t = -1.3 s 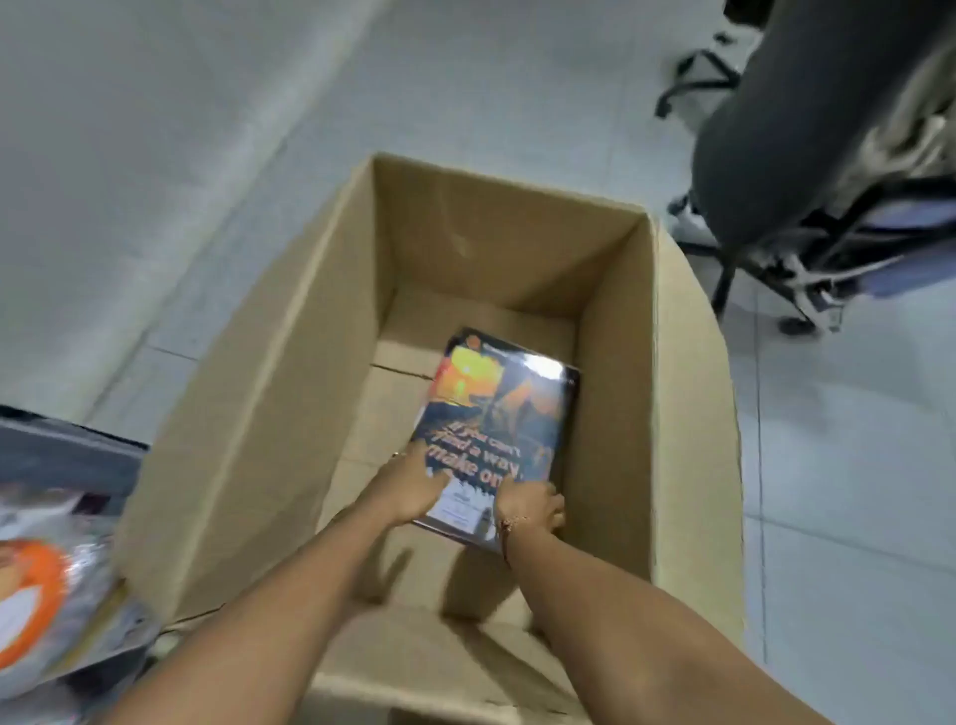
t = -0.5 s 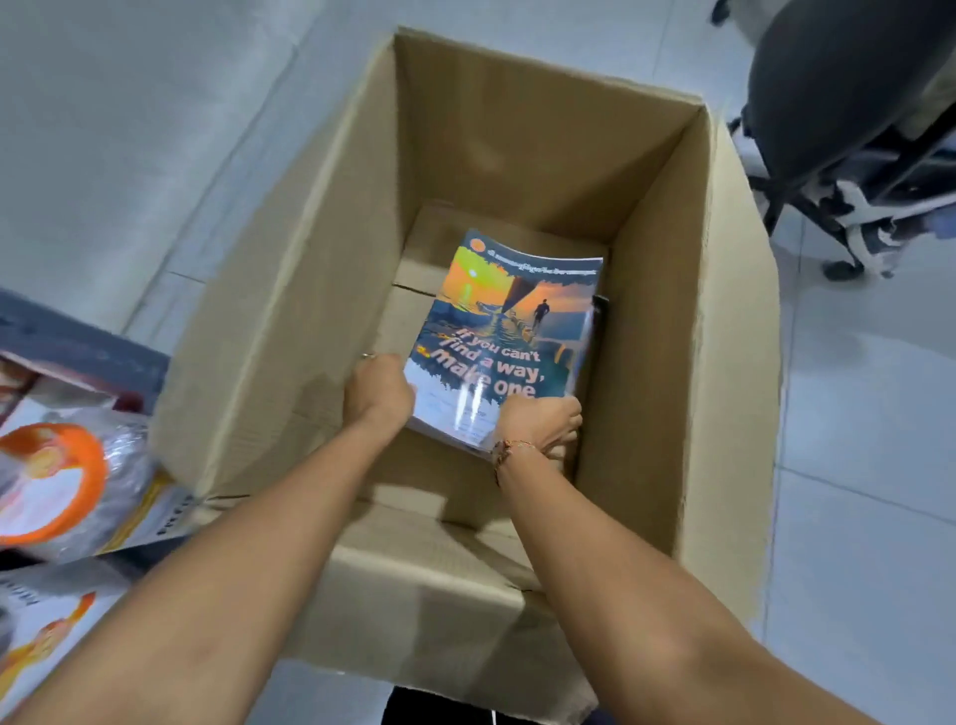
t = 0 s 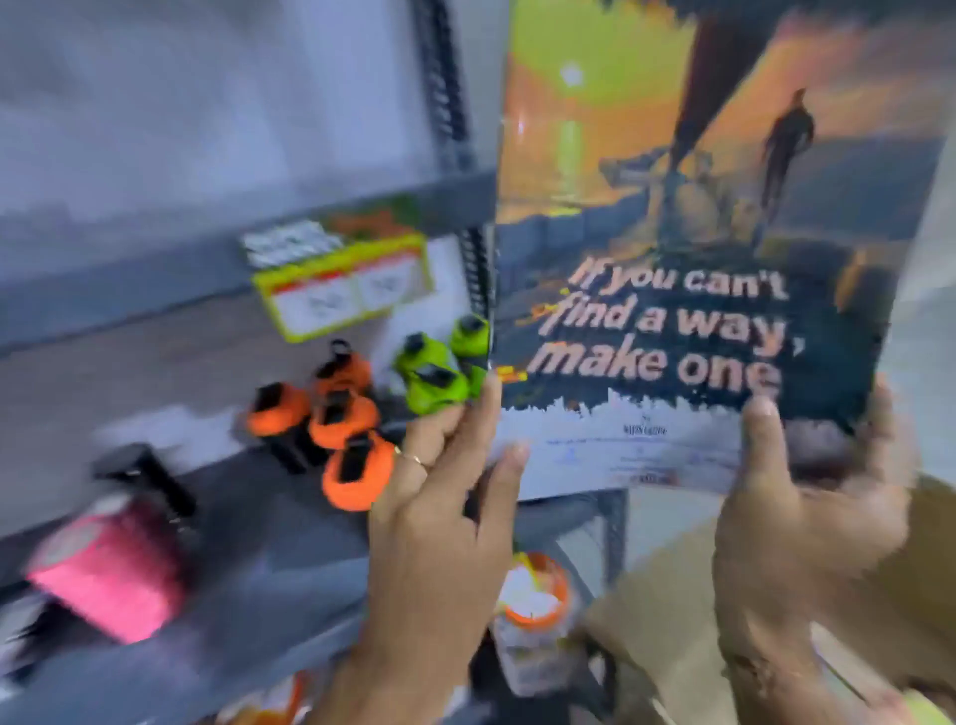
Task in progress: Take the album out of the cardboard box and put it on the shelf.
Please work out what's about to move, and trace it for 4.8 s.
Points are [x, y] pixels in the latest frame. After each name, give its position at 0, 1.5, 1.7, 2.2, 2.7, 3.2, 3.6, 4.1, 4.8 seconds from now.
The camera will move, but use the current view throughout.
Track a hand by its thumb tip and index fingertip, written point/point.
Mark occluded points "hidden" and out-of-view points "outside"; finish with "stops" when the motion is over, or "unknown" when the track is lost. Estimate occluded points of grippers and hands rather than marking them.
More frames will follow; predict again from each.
sunset album reading "If you can't find a way, make one": [695, 232] hidden hidden hidden [275, 137] hidden hidden hidden hidden
sunset album reading "If you can't find a way, make one": hidden outside outside outside [654, 88] [282, 137] [298, 163] stops
left hand: [493, 428]/[451, 350] outside outside [777, 698]/[759, 675] [442, 371]/[397, 311] [184, 163]/[182, 185] [508, 190]/[518, 150] outside outside
right hand: [740, 356]/[813, 339] outside outside outside [708, 299]/[796, 276] [428, 120]/[433, 132] [629, 218]/[626, 189] outside outside

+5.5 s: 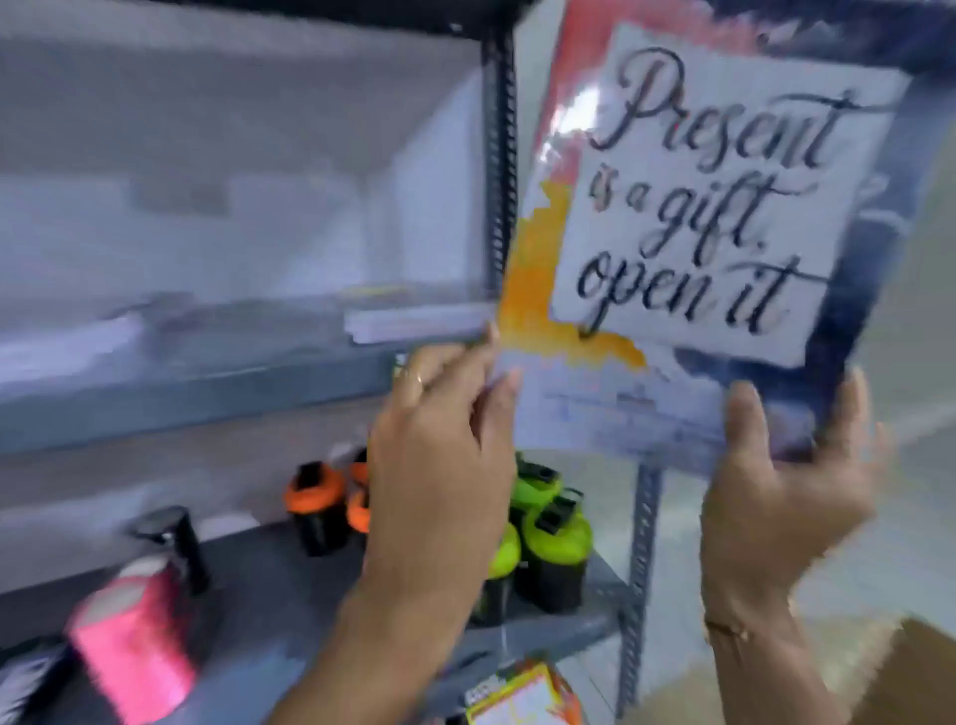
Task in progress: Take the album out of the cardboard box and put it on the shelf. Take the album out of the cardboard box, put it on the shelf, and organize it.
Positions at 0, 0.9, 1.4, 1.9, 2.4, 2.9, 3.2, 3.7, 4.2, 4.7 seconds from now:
colorful album reading "Present is a gift, open it": [702, 224] [450, 308] hidden hidden hidden hidden hidden hidden hidden hidden
colorful album reading "Present is a gift, open it": hidden outside outside outside [943, 660] [504, 76] [465, 267] [474, 250] stops
left hand: [512, 367]/[495, 331] [700, 436]/[703, 437] outside outside [739, 647]/[724, 611] [364, 268]/[324, 211] [365, 272]/[354, 297] [389, 299]/[382, 297] [372, 305]/[361, 290] [366, 309]/[359, 294]
right hand: [745, 383]/[830, 364] [766, 473]/[772, 457] outside outside outside [606, 230]/[606, 206] [539, 254]/[536, 268] [517, 281]/[518, 293] [534, 274]/[542, 299] [542, 288]/[547, 290]

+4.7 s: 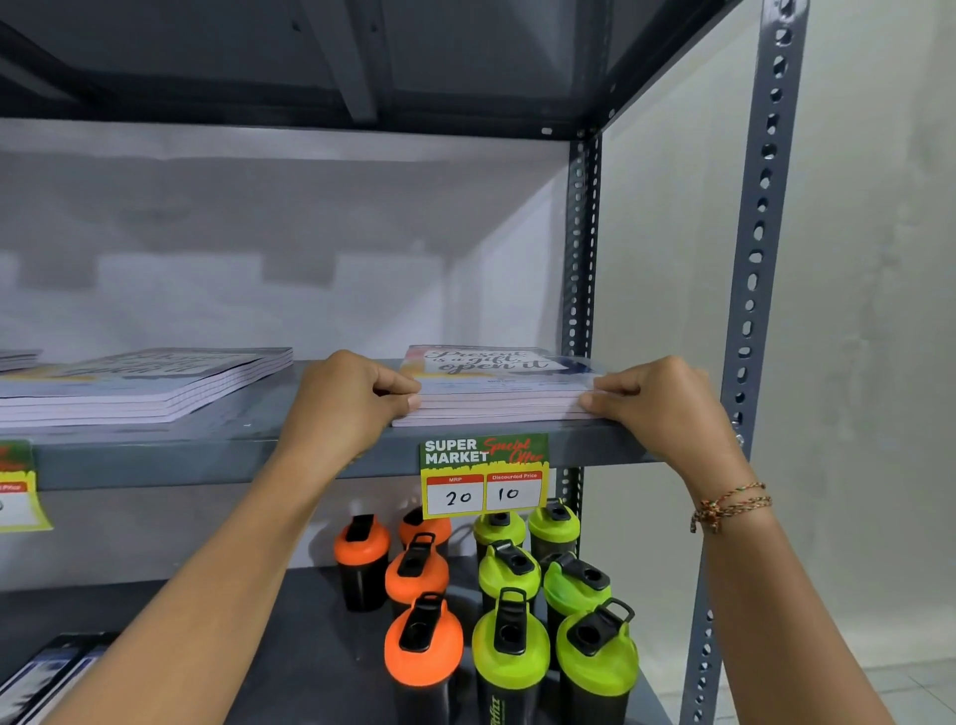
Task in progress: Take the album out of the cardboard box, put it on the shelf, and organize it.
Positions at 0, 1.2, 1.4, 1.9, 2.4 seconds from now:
left hand: [411, 392]/[409, 376] [412, 392]/[405, 368] [414, 393]/[405, 369] [415, 386]/[409, 371] [481, 407]/[471, 365]
right hand: [587, 388]/[595, 389] [598, 394]/[609, 368] [598, 390]/[607, 371] [601, 381]/[606, 374] [523, 405]/[534, 374]

